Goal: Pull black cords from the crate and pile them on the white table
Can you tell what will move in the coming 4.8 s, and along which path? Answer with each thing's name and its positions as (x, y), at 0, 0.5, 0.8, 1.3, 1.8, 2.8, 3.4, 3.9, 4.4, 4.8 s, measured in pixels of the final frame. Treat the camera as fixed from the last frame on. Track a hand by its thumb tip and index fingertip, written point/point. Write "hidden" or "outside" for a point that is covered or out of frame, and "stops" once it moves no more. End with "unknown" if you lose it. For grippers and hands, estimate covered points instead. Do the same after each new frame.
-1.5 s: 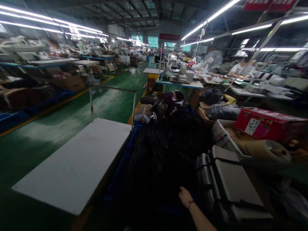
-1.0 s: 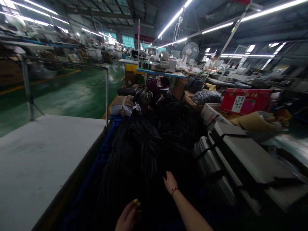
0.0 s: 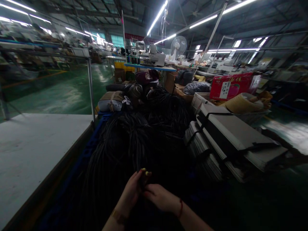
bunch of black cords: (141, 160) (135, 158) (140, 160) (131, 159) (140, 161) (136, 161) (134, 157) (136, 158) stops
left hand: (142, 169)/(143, 168) (132, 166)/(134, 166) (144, 167)/(146, 169) (136, 163)/(137, 163) (149, 164)/(150, 165) (144, 163)/(144, 163) (141, 159)/(141, 159) (143, 160)/(142, 161) (145, 161)/(145, 162) (147, 162)/(147, 162)
right hand: (147, 186)/(144, 190) (160, 166)/(159, 168) (155, 169)/(155, 173) (163, 167)/(163, 165) (155, 179)/(154, 182) (166, 156)/(164, 159) (159, 158)/(159, 155) (162, 154)/(161, 154) (161, 160)/(161, 160) (159, 155)/(160, 159)

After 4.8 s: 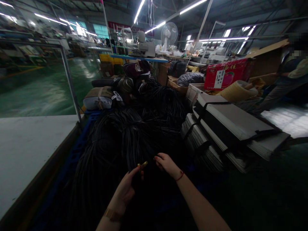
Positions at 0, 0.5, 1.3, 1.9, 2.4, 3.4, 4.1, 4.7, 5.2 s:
bunch of black cords: (134, 159) (131, 157) (132, 157) (128, 157) (127, 159) (134, 160) stops
left hand: (141, 168)/(141, 166) (137, 165)/(136, 167) (138, 166)/(137, 167) (131, 164)/(132, 164) unknown
right hand: (155, 157)/(157, 161) (156, 159)/(156, 160) (163, 155)/(163, 155) (151, 163)/(149, 168) (156, 156)/(154, 158) (154, 176)/(153, 182) (158, 162)/(156, 163) (161, 153)/(161, 152) (165, 148)/(163, 149)

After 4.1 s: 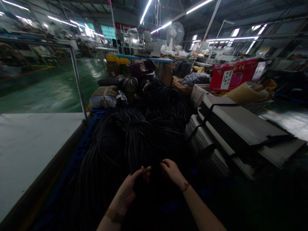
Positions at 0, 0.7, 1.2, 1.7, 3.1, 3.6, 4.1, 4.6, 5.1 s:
right hand: (161, 164)/(160, 165) (164, 154)/(164, 153) (169, 150)/(167, 151) (152, 184)/(152, 187) (153, 187)/(148, 188) (161, 159)/(160, 157) (167, 155)/(167, 154) (151, 179)/(148, 179) (161, 152)/(161, 150)

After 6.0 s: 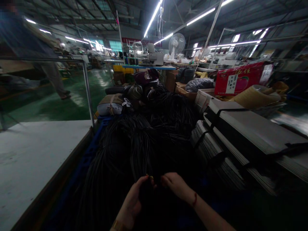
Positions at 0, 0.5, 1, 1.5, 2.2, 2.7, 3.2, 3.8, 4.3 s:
right hand: (163, 177)/(163, 184) (172, 157)/(171, 157) (173, 153)/(172, 153) (175, 152)/(175, 152) (167, 155)/(164, 151) (162, 154)/(162, 150) (163, 160)/(164, 163) (165, 158)/(164, 157) (167, 158)/(168, 158)

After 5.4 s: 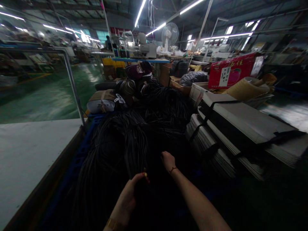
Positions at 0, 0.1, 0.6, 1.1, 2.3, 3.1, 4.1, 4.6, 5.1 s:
bunch of black cords: (137, 167) (137, 167) (141, 167) (137, 168) (143, 166) (117, 148) (117, 153) (119, 153) (122, 149)
left hand: (146, 174)/(146, 173) (146, 174)/(146, 173) (150, 175)/(153, 174) (147, 175)/(147, 175) (150, 174)/(151, 173) (110, 150)/(116, 149) (106, 156)/(112, 156) (111, 156)/(117, 157) (117, 154)/(130, 151)
right hand: (162, 157)/(161, 157) (163, 156)/(163, 155) (156, 179)/(153, 176) (166, 158)/(165, 157) (159, 185)/(157, 189) (129, 163)/(131, 168) (145, 133)/(147, 132) (146, 131)/(148, 137) (136, 135)/(139, 142)

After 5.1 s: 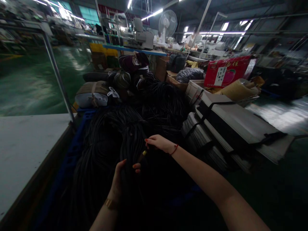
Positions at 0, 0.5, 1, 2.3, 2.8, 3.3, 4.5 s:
bunch of black cords: (132, 155) (134, 155) (133, 152) (137, 152) (139, 151) (136, 149) (135, 150)
left hand: (128, 160)/(140, 156) (133, 162)/(137, 159) (132, 160)/(138, 159) (136, 159)/(145, 157) (137, 158)/(145, 155) (134, 156)/(143, 154) (133, 157)/(142, 156)
right hand: (146, 140)/(147, 146) (140, 152)/(147, 157) (154, 139)/(154, 141) (160, 143)/(158, 149) unknown

